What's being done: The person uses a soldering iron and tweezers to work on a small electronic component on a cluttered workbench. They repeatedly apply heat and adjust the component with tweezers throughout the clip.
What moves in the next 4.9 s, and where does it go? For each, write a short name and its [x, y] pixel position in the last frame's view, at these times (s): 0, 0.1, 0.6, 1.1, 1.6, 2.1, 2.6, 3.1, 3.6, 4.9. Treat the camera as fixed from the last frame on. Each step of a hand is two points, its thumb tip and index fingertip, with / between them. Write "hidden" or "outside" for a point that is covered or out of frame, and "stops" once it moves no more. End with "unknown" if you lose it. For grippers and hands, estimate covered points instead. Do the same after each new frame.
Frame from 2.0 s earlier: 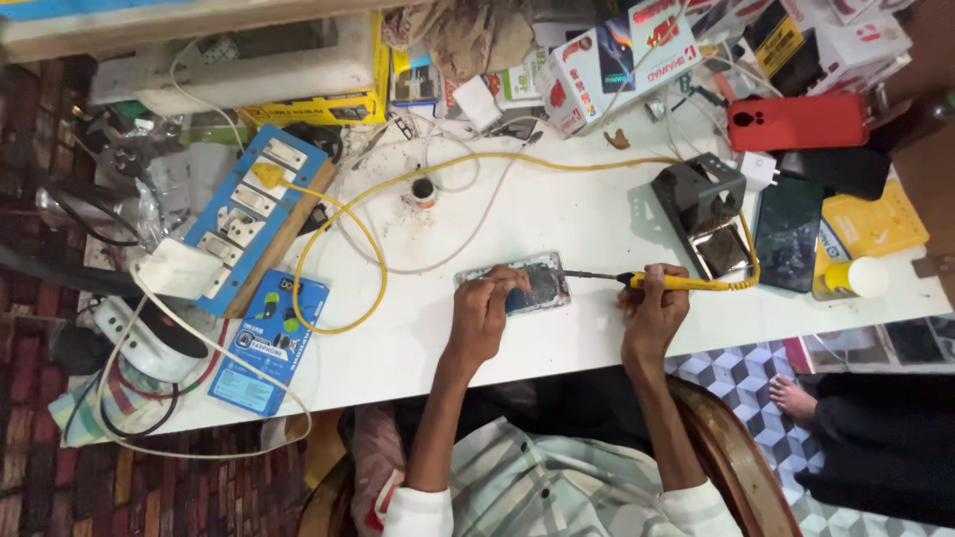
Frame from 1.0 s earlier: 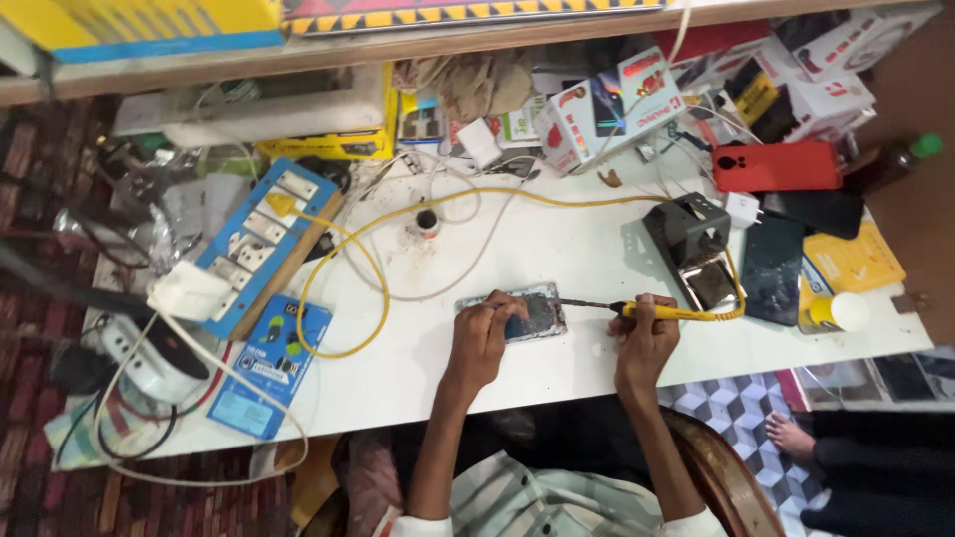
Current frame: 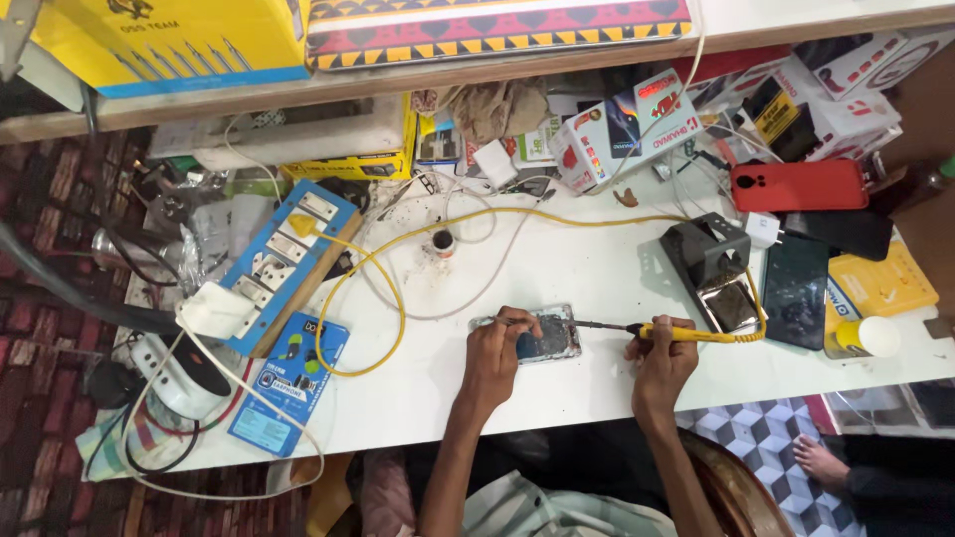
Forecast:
left hand: [510, 330]/[526, 325] [514, 327]/[523, 330] [515, 318]/[527, 322] [513, 327]/[528, 328] [522, 324]/[533, 320] [527, 330]/[535, 310] [526, 323]/[536, 320] [526, 327]/[533, 329] stops

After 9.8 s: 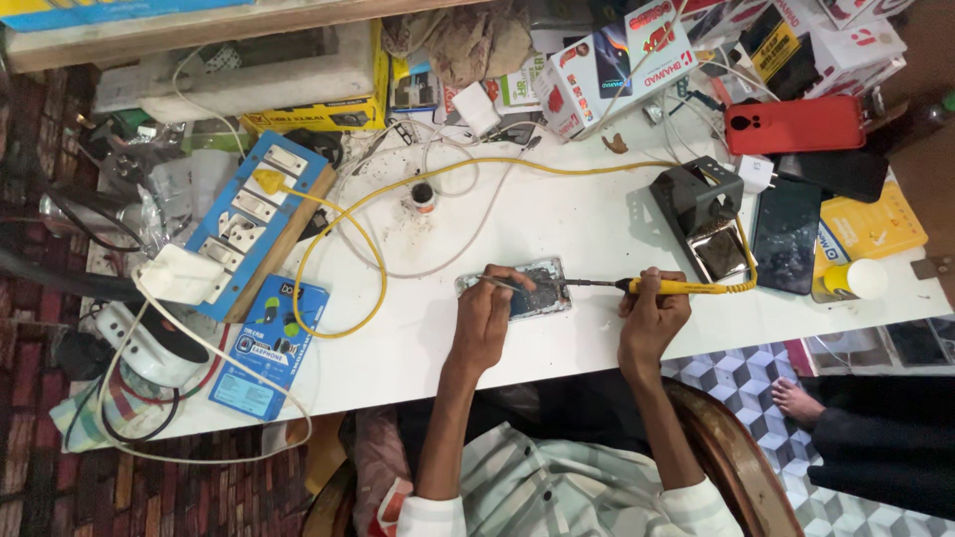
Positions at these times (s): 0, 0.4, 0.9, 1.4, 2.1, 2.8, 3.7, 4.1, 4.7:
metal tweezers: [500, 282] [498, 284] [490, 275] [465, 282] [496, 256] [465, 327] [457, 237] [481, 251] [486, 252]
left hand: [508, 282]/[525, 288] [493, 276]/[512, 274] [486, 265]/[507, 266] [448, 267]/[472, 267] [498, 250]/[512, 248] [489, 320]/[472, 318] [450, 223]/[465, 219] [470, 236]/[490, 235] [474, 244]/[489, 244]

